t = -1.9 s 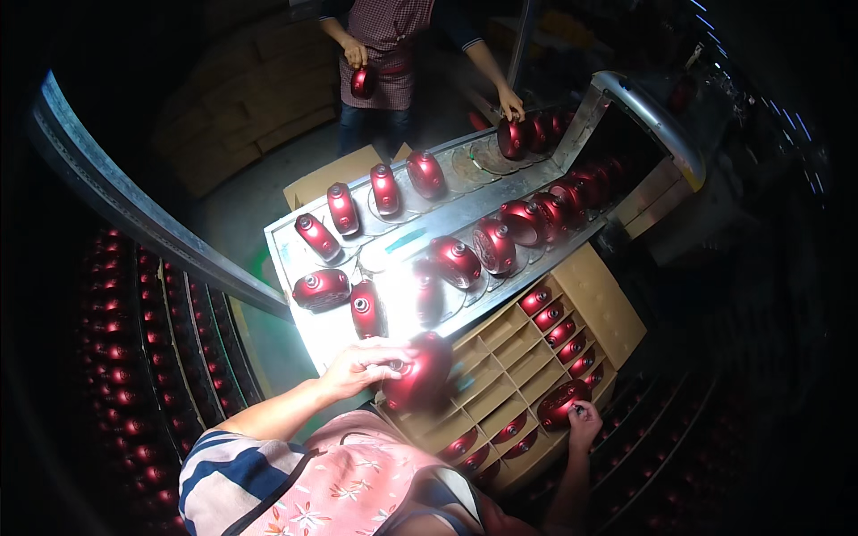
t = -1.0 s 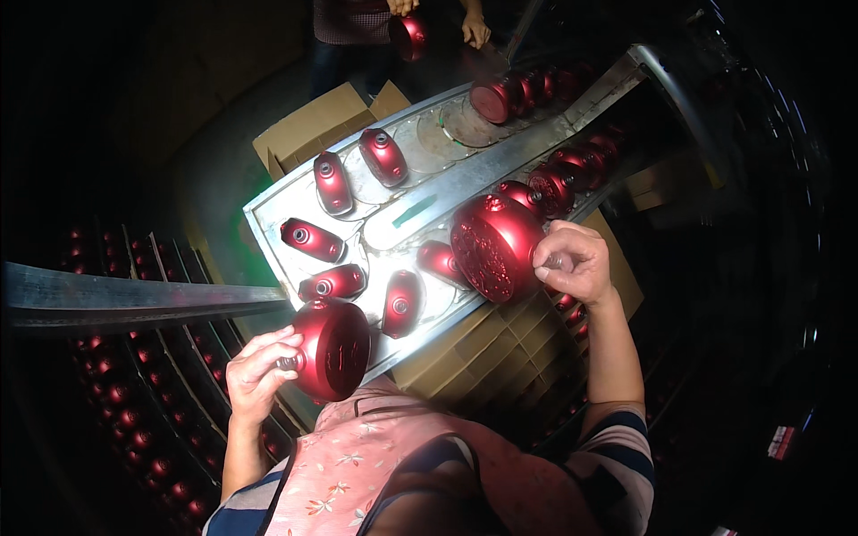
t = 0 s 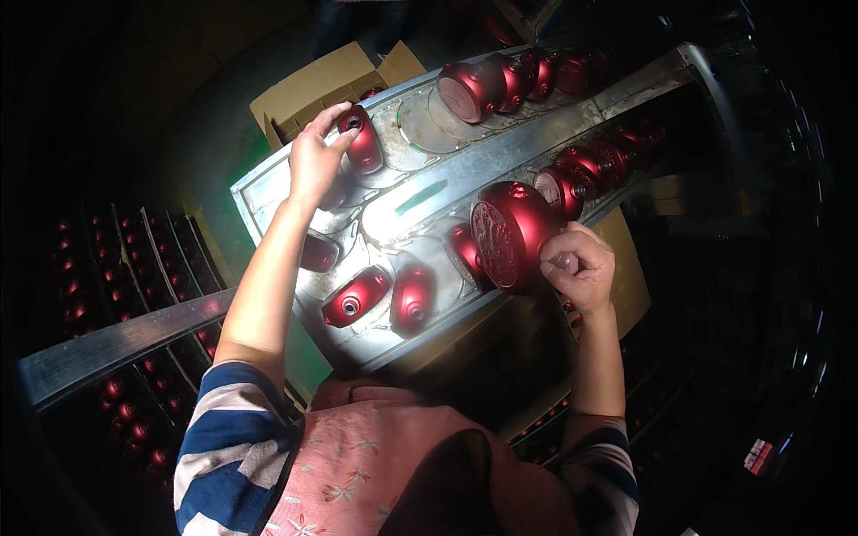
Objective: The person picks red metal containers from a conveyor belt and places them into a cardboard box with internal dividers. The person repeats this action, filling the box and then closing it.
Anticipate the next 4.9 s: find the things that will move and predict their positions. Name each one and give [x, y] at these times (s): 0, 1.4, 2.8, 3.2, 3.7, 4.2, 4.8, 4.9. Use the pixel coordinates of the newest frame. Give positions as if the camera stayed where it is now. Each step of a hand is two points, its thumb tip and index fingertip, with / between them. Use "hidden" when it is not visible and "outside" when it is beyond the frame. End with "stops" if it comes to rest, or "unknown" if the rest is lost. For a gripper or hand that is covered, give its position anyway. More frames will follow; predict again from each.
red round bottle: [515, 237] [367, 243] hidden hidden hidden hidden hidden hidden
red round bottle: [480, 424] [480, 424] [480, 424] [480, 424] [480, 424] [487, 412] [484, 226] [477, 146]
red round bottle: [510, 460] [510, 460] [510, 460] [510, 460] [512, 431] [564, 456] [521, 261] [517, 250]
left hand: [356, 134]/[347, 105] [343, 289]/[348, 209] [578, 272]/[596, 257] [448, 408]/[456, 404] [451, 386]/[466, 382] [469, 402]/[483, 399] [344, 177]/[351, 134] [396, 110]/[399, 83]
right hand: [545, 264]/[548, 257] [496, 230]/[534, 198] [531, 397]/[540, 388] [503, 415]/[510, 404] [470, 404]/[479, 399] [559, 436]/[563, 436] [491, 239]/[490, 232] [493, 235]/[490, 221]

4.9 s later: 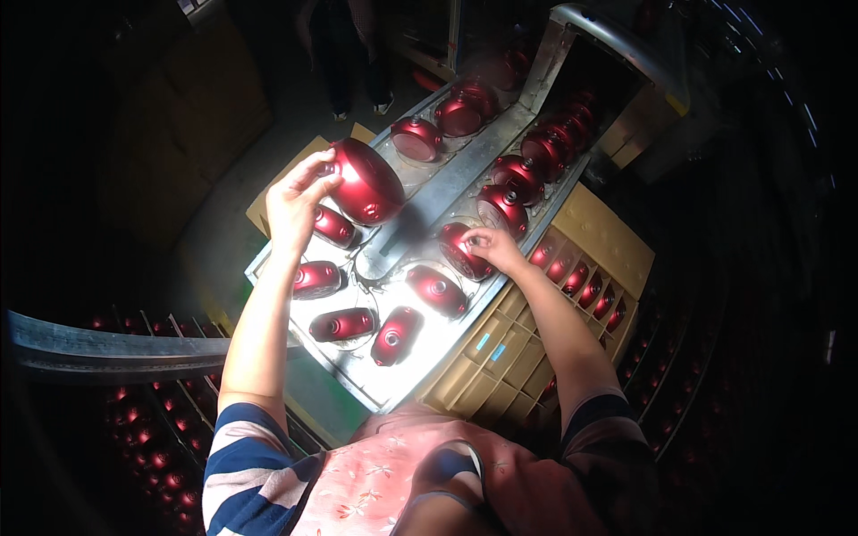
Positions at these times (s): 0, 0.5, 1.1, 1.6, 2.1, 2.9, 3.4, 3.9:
red round bottle: [362, 181] [376, 180] [458, 251] [458, 251] [458, 251] hidden hidden hidden
red round bottle: [466, 251] [506, 212] [506, 212] hidden hidden hidden hidden hidden
red round bottle: [558, 267] [558, 267] [558, 267] [558, 267] [564, 251] [383, 228] [352, 182] [319, 245]
red round bottle: hidden hidden [580, 344] [584, 348] [592, 343] [632, 353] [633, 373] [595, 345]
left hand: [332, 180]/[328, 160] [365, 173]/[359, 153] [520, 291]/[525, 274] [547, 262]/[556, 255] [541, 258]/[546, 246] [343, 186]/[340, 160] [354, 168]/[347, 162] [313, 233]/[309, 213]
right hand: [469, 252]/[462, 242] [556, 324]/[565, 310] [567, 349]/[584, 338] [570, 360]/[578, 352] [578, 355]/[584, 349] [652, 351]/[655, 347] [665, 396]/[673, 387] [630, 361]/[639, 349]

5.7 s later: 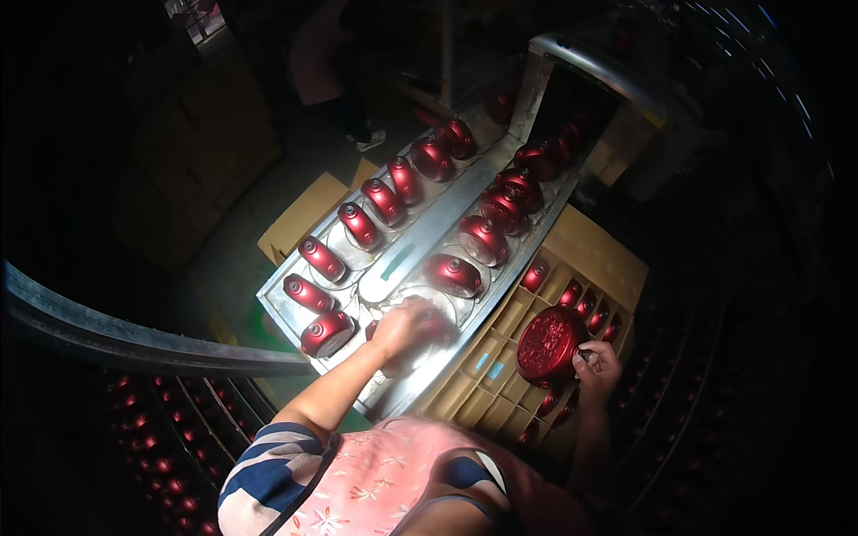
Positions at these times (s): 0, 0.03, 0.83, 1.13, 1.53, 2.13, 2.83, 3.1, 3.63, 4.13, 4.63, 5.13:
red round bottle: [554, 347] [554, 352] [550, 344] [493, 171] [430, 141] [322, 227] [322, 227] [322, 227] [322, 227] hidden hidden hidden
red round bottle: [540, 385] [540, 385] [540, 385] [540, 385] [540, 385] [540, 385] [526, 377] [533, 377] [429, 313] [334, 276] [394, 208] [404, 203]
red round bottle: hidden hidden hidden hidden hidden hidden [546, 389] [550, 391] [585, 335] [474, 171] [458, 182] [461, 172]
left hand: [426, 331]/[430, 310] [426, 332]/[429, 309] [424, 312]/[428, 294] [395, 335]/[401, 325] [340, 356]/[343, 348] [435, 353]/[447, 346] [515, 390]/[531, 377] [531, 387]/[541, 379] [392, 325]/[400, 310] [295, 304]/[292, 288] [383, 205]/[389, 194] [393, 189]/[402, 177]
right hand: [572, 357]/[580, 348] [575, 359]/[582, 351] [574, 355]/[582, 343] [532, 172]/[529, 159] [426, 129]/[425, 125] [586, 279]/[583, 270] [537, 389]/[546, 381] [543, 392]/[549, 386] [608, 340]/[614, 335] [480, 145]/[486, 144] [462, 166]/[474, 159] [576, 356]/[577, 352]

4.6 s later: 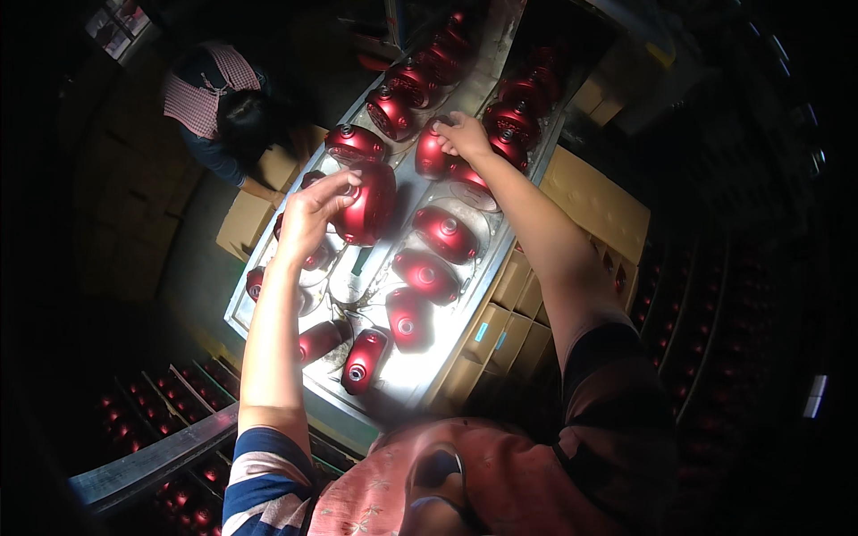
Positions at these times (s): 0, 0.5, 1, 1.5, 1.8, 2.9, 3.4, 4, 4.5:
red round bottle: [363, 202] [371, 185] [396, 200] stops
red round bottle: [563, 242] [563, 242] [563, 242] [553, 231] [560, 241] [282, 365] [262, 254] [376, 123] [365, 155]
red round bottle: [599, 266] [599, 266] [581, 243] [582, 258] [592, 267] [473, 86] [466, 106] [458, 105] [458, 105]
left hand: [348, 201]/[353, 185] [356, 171]/[365, 154] [509, 234]/[528, 223] [515, 242]/[528, 237] [535, 231]/[543, 221] [247, 412]/[235, 397] [202, 296]/[191, 271] [361, 110]/[354, 101] [404, 174]/[409, 161]
right hand: [436, 127]/[447, 116] [588, 321]/[588, 315] [562, 244]/[573, 235] [578, 258]/[584, 255] [594, 263]/[598, 261] [477, 58]/[487, 57] [466, 86]/[478, 78] [628, 296]/[628, 284] [580, 365]/[585, 354]

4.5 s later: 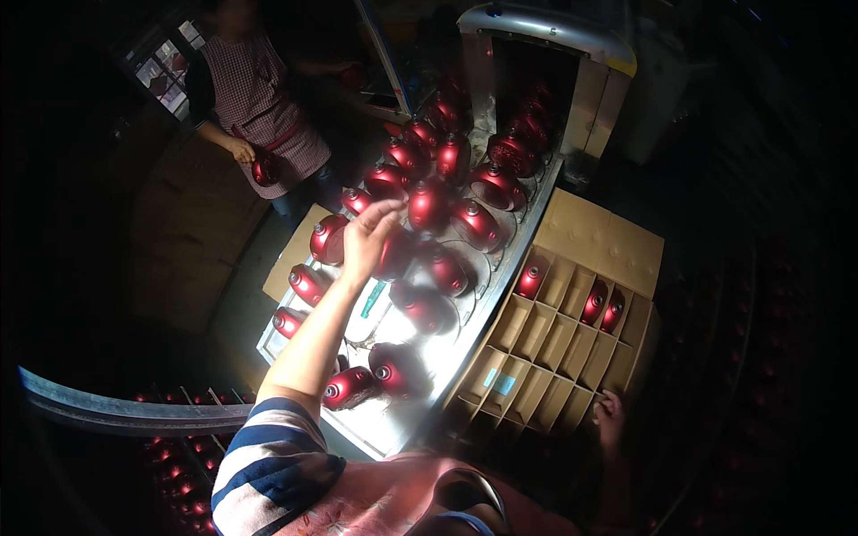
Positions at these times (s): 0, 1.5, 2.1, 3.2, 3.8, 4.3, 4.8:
red round bottle: [532, 277] [541, 278] [370, 457] [356, 308] [339, 314] stops
red round bottle: [613, 311] [614, 317] [538, 420] [514, 416] [494, 441] [350, 308] [355, 290]
left hand: [393, 218]/[398, 206] [523, 294]/[528, 279] [350, 468]/[348, 455] [349, 312]/[345, 290] [477, 459]/[528, 420] [341, 347]/[320, 283] [352, 333]/[337, 280]
right hand: [597, 409]/[603, 397] [614, 301]/[619, 293] [585, 402]/[588, 392] [557, 428]/[562, 421] [507, 459]/[506, 452] [445, 283]/[455, 242] [487, 209]/[485, 175]

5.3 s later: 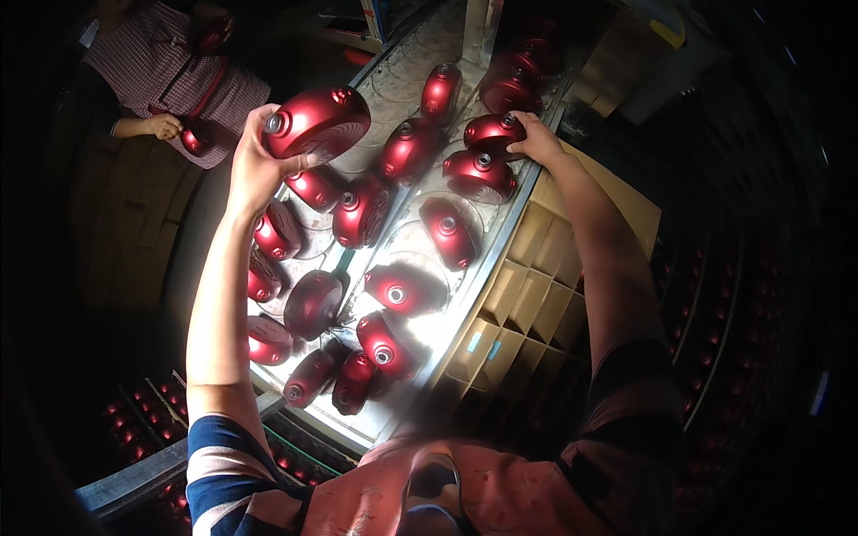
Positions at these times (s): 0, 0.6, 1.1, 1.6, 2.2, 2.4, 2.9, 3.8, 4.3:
red round bottle: [362, 210] [362, 210] [334, 194] [270, 205] [231, 253] [231, 253] [231, 253] hidden hidden
red round bottle: [410, 150] [395, 150] [343, 131] [253, 214] stops
red round bottle: [441, 94] [441, 94] [441, 94] [441, 94] [428, 100] [361, 127] [317, 146] [353, 277] [353, 277]
red round bottle: [315, 303] [315, 303] [315, 303] [315, 303] [302, 298] [301, 304] [276, 289] [346, 323] [346, 323]
red round bottle: [319, 125] [302, 175] [208, 296] [208, 296] [208, 296] [208, 296] [208, 296] hidden hidden
red round bottle: [583, 270] [583, 270] [583, 270] [583, 270] [583, 270] [583, 270] [583, 270] [583, 270] [570, 249]
red round bottle: [523, 419] [523, 419] [523, 419] [523, 419] [523, 419] [523, 419] [523, 419] [523, 419] [511, 403]
left hand: [313, 157]/[286, 111] [309, 168]/[321, 125] [331, 191]/[325, 174] [277, 208]/[271, 179] [316, 325]/[315, 289] [321, 347]/[313, 309] [292, 290]/[281, 272] [406, 327]/[413, 312] [496, 423]/[506, 416]
right hand: [510, 149]/[512, 111] [406, 153]/[417, 121] [369, 111]/[367, 105] [377, 99]/[384, 69] [438, 82]/[446, 75] [387, 106]/[393, 98] [332, 130]/[334, 119] [566, 350]/[575, 335] [557, 242]/[571, 230]

